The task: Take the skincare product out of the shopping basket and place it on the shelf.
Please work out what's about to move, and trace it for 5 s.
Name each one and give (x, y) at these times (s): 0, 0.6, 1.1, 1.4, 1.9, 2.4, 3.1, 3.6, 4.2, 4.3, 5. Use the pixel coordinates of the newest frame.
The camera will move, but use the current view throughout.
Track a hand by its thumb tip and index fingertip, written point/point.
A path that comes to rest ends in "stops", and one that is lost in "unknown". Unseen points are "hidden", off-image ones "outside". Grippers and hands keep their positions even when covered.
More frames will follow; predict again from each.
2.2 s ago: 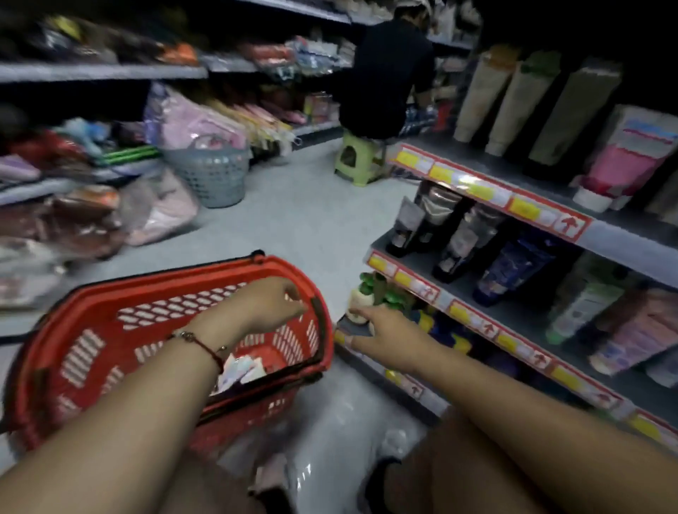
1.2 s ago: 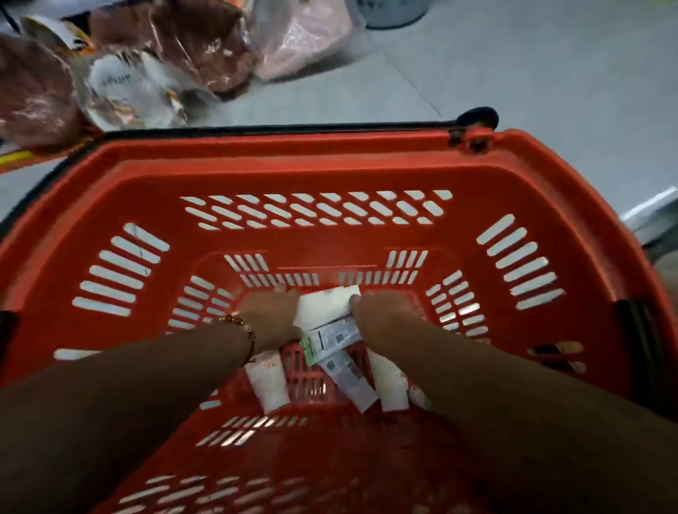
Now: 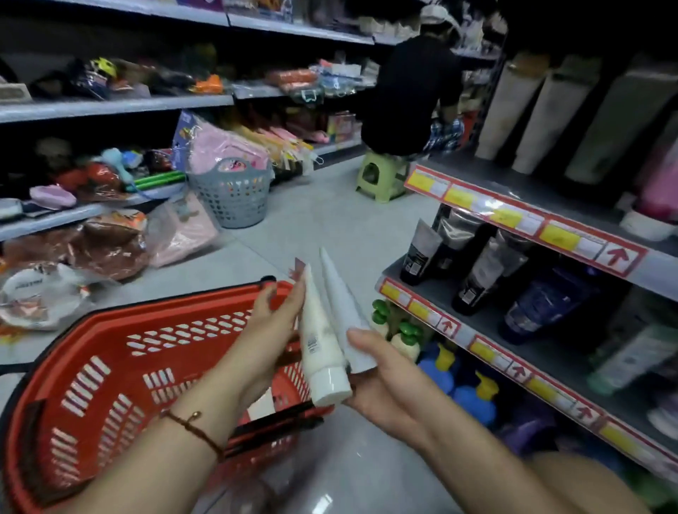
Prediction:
cream tube with green tab: (320, 344) (419, 289) (504, 94) (493, 102) (494, 107) stops
white tube with light green end: (345, 313) (510, 270) (556, 244) (547, 249) (585, 256) (572, 336) outside outside hidden hidden hidden
cream tube with orange tab: (163, 444) (163, 444) (163, 444) (163, 444) (163, 444) (163, 444) (163, 444) (163, 444) (163, 444) (163, 444) (181, 415)
left hand: (306, 276)/(309, 284) (419, 268)/(423, 264) (543, 113)/(496, 91) (515, 137)/(478, 114) (548, 161)/(525, 144) (569, 320)/(568, 339) (588, 291)/(591, 272) (508, 300)/(503, 291) (199, 386)/(184, 399) (166, 403)/(146, 418) unknown
right hand: (334, 336)/(315, 325) (478, 294)/(474, 291) (517, 265)/(517, 265) (512, 264)/(512, 266) (558, 275)/(553, 273) (541, 357)/(546, 352) outside outside (278, 392)/(285, 364) (255, 394)/(264, 372) (250, 426)/(260, 425)

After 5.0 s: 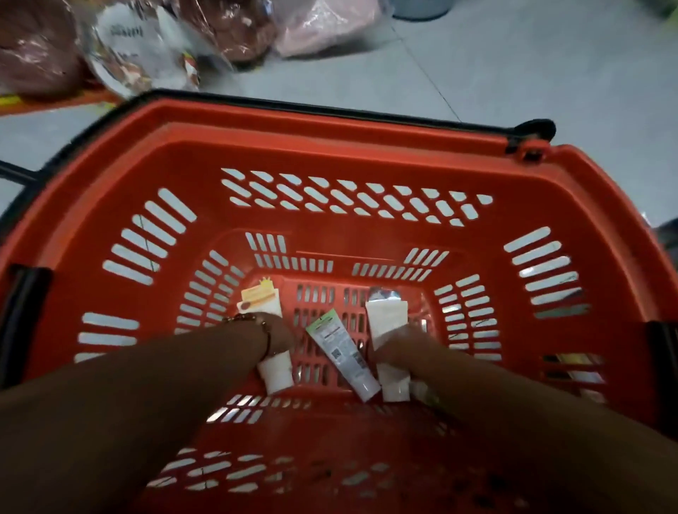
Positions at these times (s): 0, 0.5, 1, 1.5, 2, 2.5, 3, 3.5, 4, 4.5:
cream tube with orange tab: (282, 361) (315, 319) hidden hidden hidden hidden hidden hidden hidden hidden
cream tube with orange tab: (390, 344) (413, 325) hidden hidden hidden hidden hidden hidden hidden hidden
right hand: (372, 356)/(381, 353) (389, 321)/(402, 332) unknown

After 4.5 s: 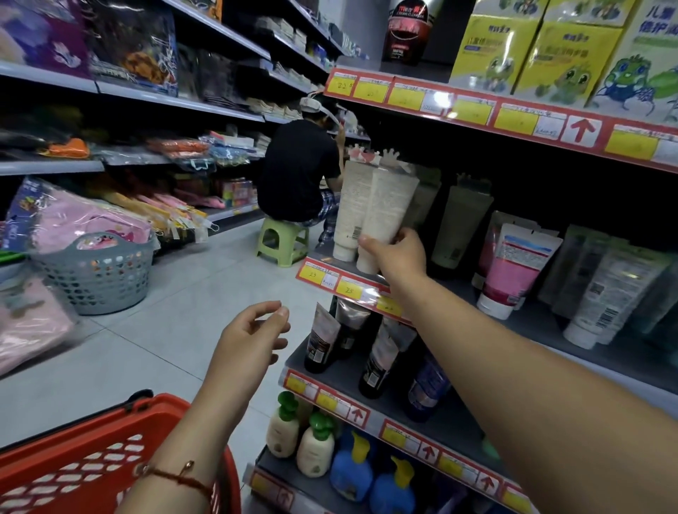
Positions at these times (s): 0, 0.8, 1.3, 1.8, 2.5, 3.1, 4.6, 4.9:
lime green tube with white cap: outside outside outside outside (186, 454) (390, 479) outside outside
left hand: (279, 306)/(283, 300) outside outside outside outside (335, 473)/(355, 471) outside outside/(483, 509)
right hand: (358, 235)/(384, 231) (205, 487)/(220, 437) outside outside (199, 448)/(197, 440) (374, 434)/(363, 439) outside outside

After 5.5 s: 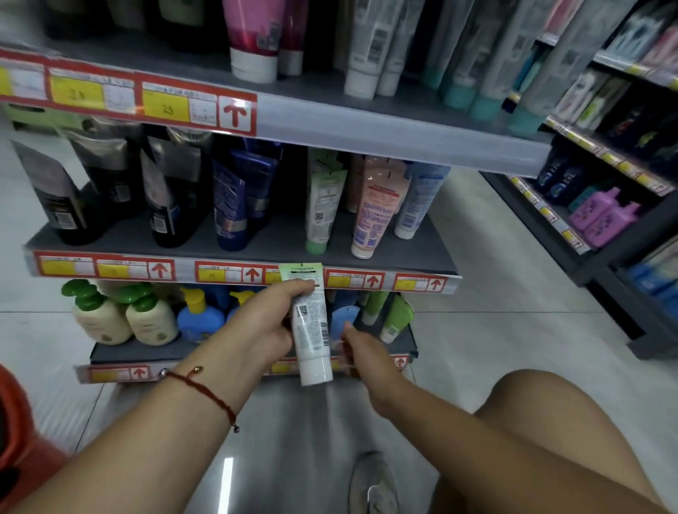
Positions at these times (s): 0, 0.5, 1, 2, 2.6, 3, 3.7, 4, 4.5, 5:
white tube with light green end: (308, 323) (312, 280) outside (435, 35) stops
left hand: (318, 289)/(323, 290) (314, 238)/(321, 240) (220, 226)/(227, 221) outside outside outside outside outside outside outside
right hand: (343, 325)/(333, 340) (300, 297)/(292, 298) outside outside outside outside outside outside outside outside

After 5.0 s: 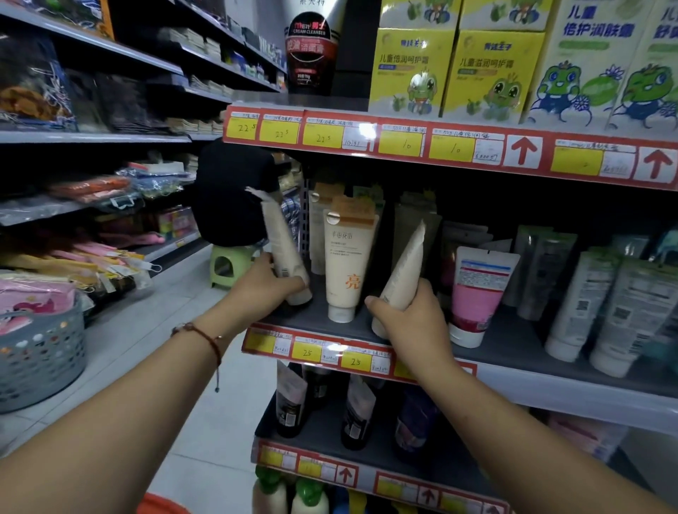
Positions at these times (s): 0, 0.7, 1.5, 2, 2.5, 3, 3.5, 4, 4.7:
cream tube with green tab: (283, 249) (222, 291) (230, 246) (240, 255) (245, 248) (304, 258) (360, 248) (357, 246) (392, 243)
cream tube with orange tab: (402, 278) (323, 288) (283, 270) (289, 281) (312, 243) (334, 218) (307, 244) (312, 243) (316, 248)
cream tube with orange tab: (347, 261) (347, 261) (332, 247) (314, 233) hidden hidden hidden hidden hidden
dark green tube with black cap: (411, 223) (411, 223) (411, 223) (411, 223) (411, 223) (411, 223) (411, 223) (411, 223) (413, 246)
left hand: (305, 280)/(289, 263) (257, 297)/(276, 276) (253, 246)/(259, 239) (260, 256)/(272, 249) (272, 252)/(276, 245) (318, 271)/(314, 254) (323, 277)/(278, 239) (330, 276)/(304, 263) (403, 292)/(396, 280)
right hand: (366, 295)/(395, 281) (290, 321)/(329, 291) (308, 285)/(325, 272) (297, 269)/(298, 274) (296, 286)/(307, 268) (311, 305)/(315, 270) (343, 283)/(361, 267) (339, 279)/(362, 272) (407, 284)/(407, 270)

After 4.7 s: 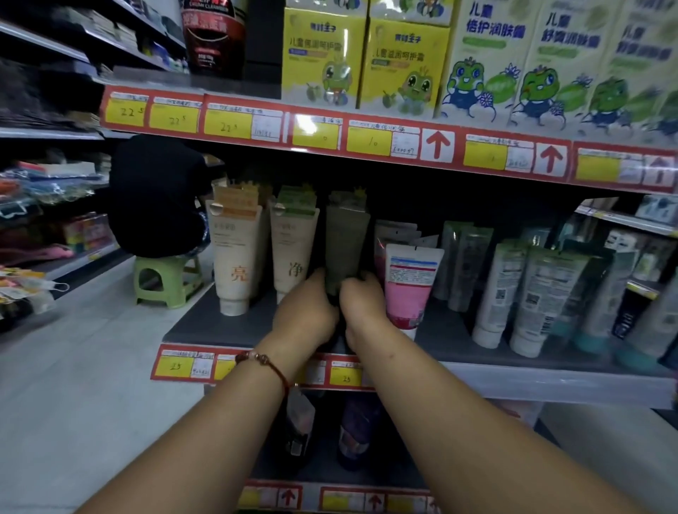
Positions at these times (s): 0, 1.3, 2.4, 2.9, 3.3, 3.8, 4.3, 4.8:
large pink and white tube: (408, 288) (356, 302) (313, 312) (309, 310) (319, 317) (344, 319) (315, 312) (317, 312)
small pink and white tube: hidden (436, 272) (350, 308) (348, 311) (359, 318) (385, 320) (409, 284) (403, 273)
small pink and white tube: hidden (408, 264) (392, 260) (405, 273) (399, 262) (414, 280) (414, 280) hidden
dark green tube with black cap: (344, 246) (373, 261) stops
left hand: (338, 294)/(331, 283) (407, 312)/(375, 292) (322, 293)/(319, 273) (317, 296)/(314, 271) (325, 308)/(327, 279) (344, 302)/(369, 289) (309, 286)/(320, 269) (318, 291)/(330, 278)
right hand: (341, 285)/(341, 271) (385, 341)/(383, 310) (371, 296)/(375, 287) (373, 305)/(400, 291) (361, 297)/(387, 292) (372, 340)/(351, 345) (368, 314)/(402, 293) (374, 304)/(402, 295)

